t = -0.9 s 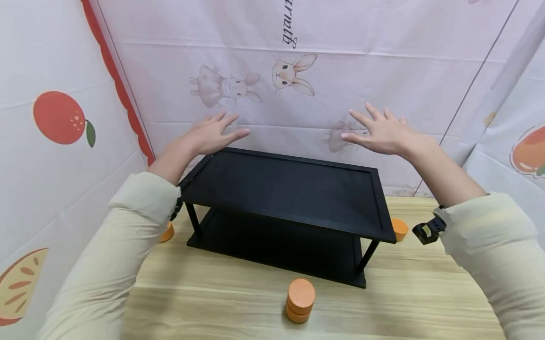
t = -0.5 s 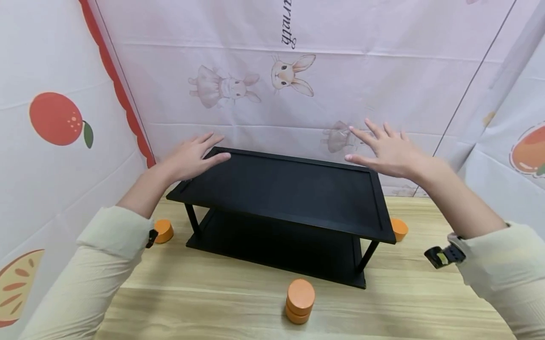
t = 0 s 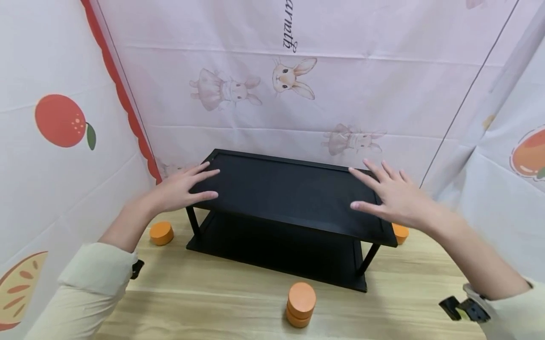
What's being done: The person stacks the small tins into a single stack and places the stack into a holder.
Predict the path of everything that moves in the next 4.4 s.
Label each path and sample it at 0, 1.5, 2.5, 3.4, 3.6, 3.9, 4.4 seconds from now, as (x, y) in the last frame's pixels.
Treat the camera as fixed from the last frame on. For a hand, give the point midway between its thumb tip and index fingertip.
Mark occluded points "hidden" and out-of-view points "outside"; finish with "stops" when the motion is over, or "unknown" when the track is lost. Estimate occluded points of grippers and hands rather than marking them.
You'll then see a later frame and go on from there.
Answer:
left hand: (214, 183) (211, 201) unknown
right hand: (347, 188) (360, 234) (359, 231) (361, 226) (363, 224) (366, 223) (367, 223)

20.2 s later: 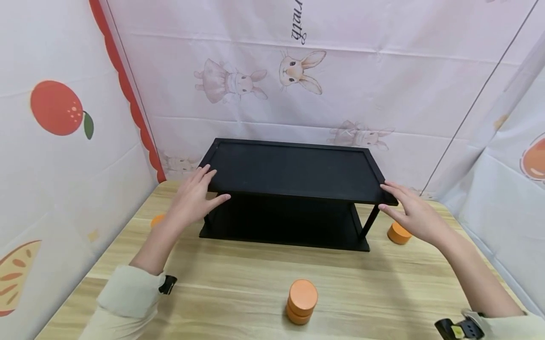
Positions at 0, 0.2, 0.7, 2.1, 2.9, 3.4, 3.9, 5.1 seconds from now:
left hand: (219, 183) (229, 187) (265, 224) (290, 280) (288, 295) (291, 298) stops
right hand: (375, 196) (379, 197) (387, 200) (400, 206) (406, 210) (405, 220) (403, 226) (397, 230)

